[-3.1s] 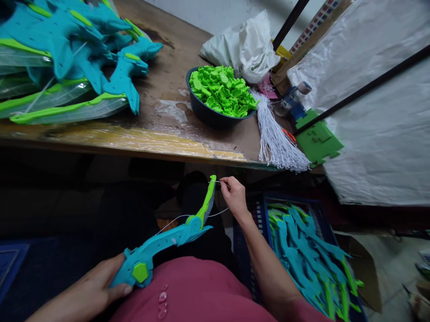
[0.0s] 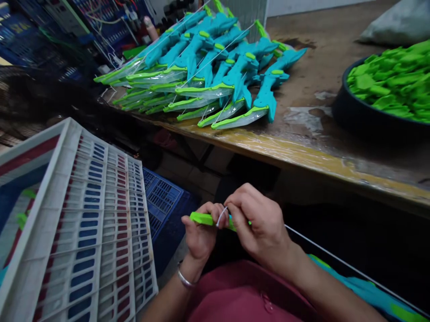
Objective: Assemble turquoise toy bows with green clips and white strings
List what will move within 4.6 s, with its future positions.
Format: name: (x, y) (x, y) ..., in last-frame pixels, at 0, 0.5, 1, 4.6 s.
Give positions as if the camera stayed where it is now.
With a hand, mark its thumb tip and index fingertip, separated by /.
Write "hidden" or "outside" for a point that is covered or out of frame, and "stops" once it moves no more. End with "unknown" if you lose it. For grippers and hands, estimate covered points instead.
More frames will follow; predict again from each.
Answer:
turquoise and green toy bow: (349, 288) (348, 290) (346, 287) (318, 273)
white bow string: (343, 262) (321, 272) (321, 274) (329, 247)
left hand: (183, 217)/(217, 226) (186, 227)/(215, 228) unknown
right hand: (231, 203)/(227, 214) (219, 218)/(212, 225) (221, 225)/(216, 232) (212, 225)/(210, 218)

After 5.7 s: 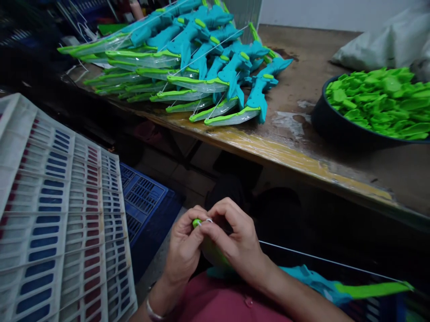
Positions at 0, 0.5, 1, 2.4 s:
turquoise and green toy bow: (299, 276) (301, 277) (302, 262) (302, 265)
white bow string: (312, 258) (315, 260) (312, 247) (308, 247)
left hand: (208, 223)/(209, 225) (206, 217)/(207, 230) (214, 211)/(214, 219) (214, 216)/(213, 228)
right hand: (204, 221)/(211, 226) (212, 220)/(214, 233) (223, 210)/(218, 220) (223, 217)/(217, 222)

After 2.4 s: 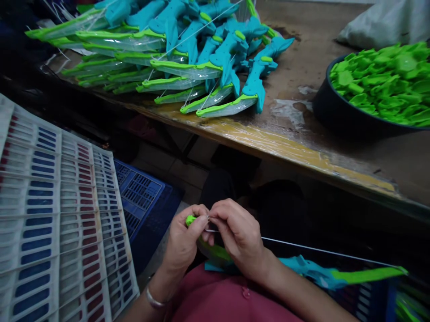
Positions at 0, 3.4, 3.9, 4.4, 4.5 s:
turquoise and green toy bow: hidden hidden hidden (170, 93) (224, 137)
right hand: (216, 216)/(210, 222) (397, 79)/(412, 71) unknown

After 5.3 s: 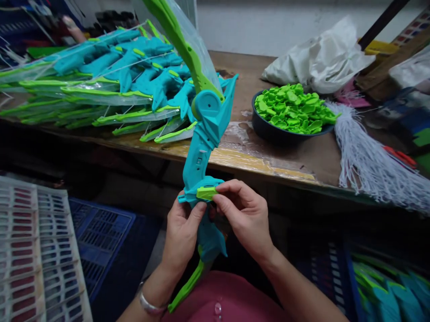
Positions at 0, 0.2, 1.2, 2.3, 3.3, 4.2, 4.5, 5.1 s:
turquoise and green toy bow: (200, 191) (197, 191) (200, 195) (202, 198) (177, 210) (193, 250) (202, 256) (209, 284)
green plastic clip: (206, 192) (204, 193) (226, 197) (208, 202) (168, 206) hidden hidden hidden
green plastic clip: hidden hidden hidden hidden hidden (198, 273) (203, 283) (214, 297)
left hand: (205, 199)/(202, 191) (203, 199)/(201, 192) (204, 203)/(202, 200) (205, 204)/(206, 199) (181, 193)/(196, 192) (201, 239)/(201, 272) (209, 243)/(210, 275) (220, 266)/(225, 303)
right hand: (214, 196)/(216, 193) (213, 196)/(212, 195) (227, 201)/(228, 198) (213, 202)/(209, 189) (298, 123)/(292, 122) (211, 277)/(203, 272) (213, 292)/(206, 291) (218, 297)/(196, 272)

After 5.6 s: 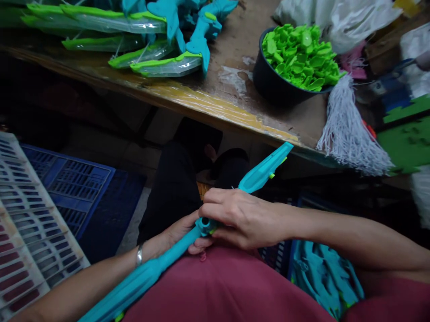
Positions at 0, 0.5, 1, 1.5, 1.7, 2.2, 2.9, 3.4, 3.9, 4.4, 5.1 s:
turquoise and green toy bow: (206, 225) (210, 227) (215, 227) (208, 207) (201, 205) (199, 211) (190, 212) (197, 193) (199, 198) (202, 196) (198, 206)
green plastic clip: (212, 232) (212, 224) (211, 218) (210, 213) (202, 208) (199, 214) (189, 215) (197, 195) (201, 198) (200, 192) (197, 205)
white bow string: hidden hidden hidden hidden hidden hidden hidden hidden hidden (279, 149) (219, 169)
left hand: (212, 213)/(209, 235) (220, 210)/(211, 230) (222, 213)/(220, 228) (174, 228)/(197, 208) (186, 219)/(190, 201) (202, 217)/(200, 215) (180, 213)/(192, 198) (185, 194)/(192, 176) (196, 207)/(196, 201) (193, 209)/(208, 208) (189, 220)/(195, 218)
right hand: (211, 232)/(210, 229) (213, 239)/(213, 225) (216, 235)/(215, 228) (211, 217)/(214, 207) (200, 207)/(209, 200) (197, 210)/(204, 207) (251, 146)/(247, 145) (321, 144)/(321, 146) (336, 138)/(332, 141) (249, 188)/(247, 195) (215, 175)/(207, 178)

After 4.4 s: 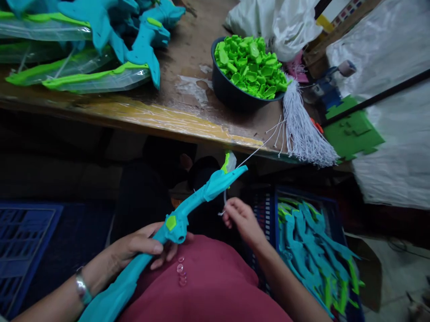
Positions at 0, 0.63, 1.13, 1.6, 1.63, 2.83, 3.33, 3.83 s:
turquoise and green toy bow: (173, 227) (170, 240) (153, 248) hidden hidden (155, 245) stops
green plastic clip: (171, 223) (169, 238) (154, 252) hidden hidden (158, 250) stops
white bow string: (247, 158) (192, 187) (201, 205) (234, 186) (234, 186) (192, 207) stops
left hand: (162, 249)/(183, 238) (159, 264)/(169, 254) (145, 261)/(153, 240) unknown
right hand: (224, 204)/(224, 210) (188, 195)/(181, 198) (240, 166)/(242, 165) (242, 166)/(239, 168) (242, 166)/(239, 168) (245, 163)/(241, 167) (241, 164)/(238, 168) (240, 164)/(237, 167)

